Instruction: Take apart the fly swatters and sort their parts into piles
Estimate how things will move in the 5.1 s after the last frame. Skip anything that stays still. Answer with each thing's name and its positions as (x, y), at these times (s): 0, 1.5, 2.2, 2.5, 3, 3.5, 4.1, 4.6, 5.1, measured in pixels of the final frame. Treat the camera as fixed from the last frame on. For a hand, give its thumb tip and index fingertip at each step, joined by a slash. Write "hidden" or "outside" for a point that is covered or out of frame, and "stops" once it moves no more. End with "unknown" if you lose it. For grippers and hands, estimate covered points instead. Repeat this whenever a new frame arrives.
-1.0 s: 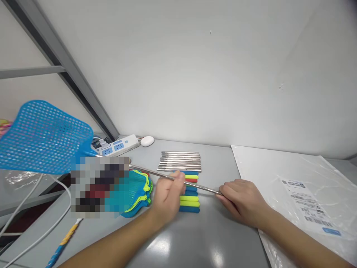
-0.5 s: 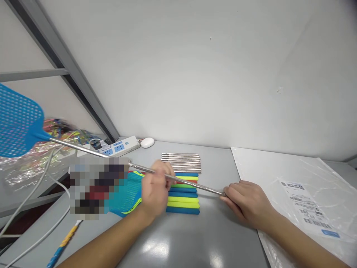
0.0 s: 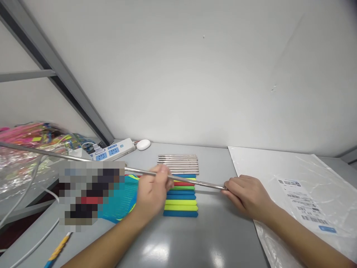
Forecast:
blue telescopic fly swatter: (120, 167) (131, 162) (121, 126) (126, 140) (127, 158) (128, 149) (130, 153) (134, 174) (127, 153)
left hand: (166, 165)/(166, 185) (183, 159)/(179, 182) (153, 128)/(152, 149) (159, 145)/(160, 160) (192, 170)/(187, 190) (162, 152)/(166, 172) (171, 158)/(169, 179) (193, 175)/(187, 193) (152, 151)/(156, 169)
right hand: (224, 191)/(230, 196) (234, 172)/(236, 177) (235, 171)/(237, 175) (230, 179)/(228, 181) (224, 191)/(226, 193) (230, 185)/(231, 187) (232, 184)/(232, 186) (232, 184)/(233, 185) (235, 172)/(234, 174)

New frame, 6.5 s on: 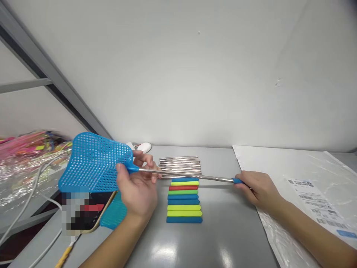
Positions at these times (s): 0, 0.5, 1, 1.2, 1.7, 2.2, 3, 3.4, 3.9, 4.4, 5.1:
blue telescopic fly swatter: (159, 172) (183, 190) (195, 195) (195, 194) (211, 196) (230, 171) (235, 183) stops
telescopic metal rod: (180, 157) (180, 157) (180, 157) (180, 157) (180, 157) (180, 157) (180, 157) (180, 157) (164, 161) (161, 160) outside
left hand: (119, 164)/(143, 156) (161, 179)/(179, 185) (185, 190)/(206, 194) (187, 187)/(209, 194) (206, 182)/(216, 191) (219, 213)/(224, 220) (218, 232)/(210, 232) (178, 237)/(167, 239) (181, 236)/(169, 241) (179, 238)/(172, 239) (166, 248)/(173, 234)
right hand: (237, 183)/(239, 186) (231, 197)/(232, 198) (222, 206)/(227, 212) (219, 206)/(227, 218) (214, 215)/(222, 226) (232, 176)/(242, 187) (231, 177)/(247, 189) (180, 158)/(183, 163) (162, 160)/(166, 161) (184, 151)/(184, 148) outside/(285, 267)

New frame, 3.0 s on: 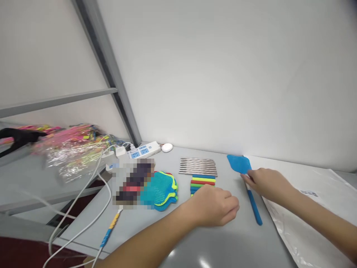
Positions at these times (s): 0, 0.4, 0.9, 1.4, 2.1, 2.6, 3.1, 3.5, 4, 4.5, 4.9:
telescopic metal rod: (197, 159) (197, 159) (199, 160) (219, 143) outside outside (276, 235) (261, 215) (256, 223) (294, 250) (265, 224)
blue handle grip: (212, 209) (212, 209) (212, 209) (212, 209) (212, 209) (207, 209) (206, 210) (198, 224) (225, 230) (224, 227) (223, 230)
left hand: (237, 209)/(229, 210) (206, 211)/(196, 213) (206, 213)/(197, 215) (206, 212)/(199, 214) (195, 219)/(199, 211) (195, 219)/(198, 213) (196, 220)/(198, 215) (199, 230)/(199, 225) (234, 239)/(236, 235) (234, 241)/(236, 236) (234, 242)/(235, 237)
right hand: (244, 176)/(257, 187) (202, 157)/(203, 162) (183, 158)/(186, 159) (216, 148)/(213, 146) (290, 259)/(288, 251) (309, 264)/(303, 257) (285, 232)/(270, 237) (265, 206)/(255, 211) (260, 222)/(251, 223) outside/(294, 258) (275, 222)/(263, 235)

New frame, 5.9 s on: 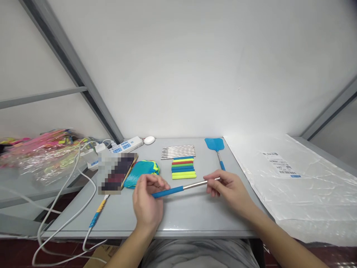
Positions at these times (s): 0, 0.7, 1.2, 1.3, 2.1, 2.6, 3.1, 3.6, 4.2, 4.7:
telescopic metal rod: (192, 185) (187, 196) (187, 196) (188, 194) (203, 195) (203, 200) (201, 198) (204, 198) (190, 198) (100, 189)
blue handle grip: (168, 192) (165, 195) (171, 195) (172, 194) (189, 193) (188, 201) (186, 200) (188, 202) (173, 201) (105, 196)
left hand: (147, 175)/(157, 183) (147, 174)/(164, 184) (156, 174)/(169, 186) (158, 174)/(170, 185) (172, 191)/(174, 198) (174, 198)/(163, 213) (171, 201)/(167, 210) (175, 210)/(164, 218) (168, 197)/(176, 210) (112, 190)/(117, 198)
right hand: (207, 181)/(205, 183) (200, 198)/(195, 198) (200, 197)/(196, 199) (201, 197)/(197, 199) (219, 197)/(215, 201) (218, 199)/(214, 203) (216, 196)/(212, 199) (218, 192)/(215, 197) (207, 196)/(203, 195) (131, 195)/(130, 170)

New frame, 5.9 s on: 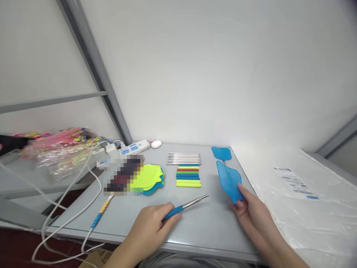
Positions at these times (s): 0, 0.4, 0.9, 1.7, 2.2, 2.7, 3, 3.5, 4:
telescopic metal rod: (183, 207) (194, 208) (192, 207) (191, 209) (190, 210) (191, 213) stops
blue handle grip: (172, 213) (183, 213) (181, 212) (179, 215) (179, 215) (180, 218) (180, 219) (185, 216) (181, 218)
blue mesh swatter head: (230, 182) (239, 187) (237, 183) (240, 185) (239, 186) (241, 196) (243, 199) (245, 197) (245, 200)
left hand: (178, 214)/(167, 224) (190, 218)/(182, 225) (188, 216)/(180, 226) (187, 217)/(177, 228) (188, 218)/(177, 228) (189, 220)/(179, 230) (190, 221)/(181, 231) (193, 219)/(182, 228) (190, 219)/(186, 229)
right hand: (238, 184)/(236, 186) (245, 196)/(241, 206) (243, 195)/(243, 210) (238, 200)/(237, 218) (238, 201)/(239, 221) (237, 207)/(237, 222) (239, 201)/(240, 223) (236, 199)/(242, 220) (235, 205)/(243, 226)

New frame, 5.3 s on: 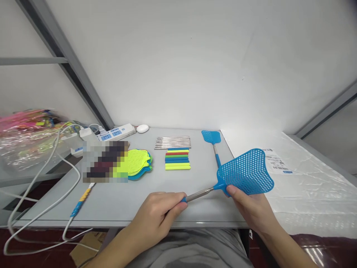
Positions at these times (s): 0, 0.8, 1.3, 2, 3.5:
telescopic metal rod: (188, 199) (218, 191) (210, 186) (192, 208) (201, 209)
blue handle grip: (180, 202) (185, 216) (190, 230) (179, 241) (190, 243)
blue mesh swatter head: (247, 173) (270, 172) (242, 126) (205, 156) (215, 158)
left hand: (183, 207)/(189, 203) (222, 196)/(216, 199) (219, 166)/(224, 184) (198, 186)/(205, 198) (205, 187)/(215, 202)
right hand: (229, 189)/(228, 182) (234, 180)/(231, 185) (218, 159)/(209, 161) (202, 176)/(199, 188) (212, 176)/(207, 180)

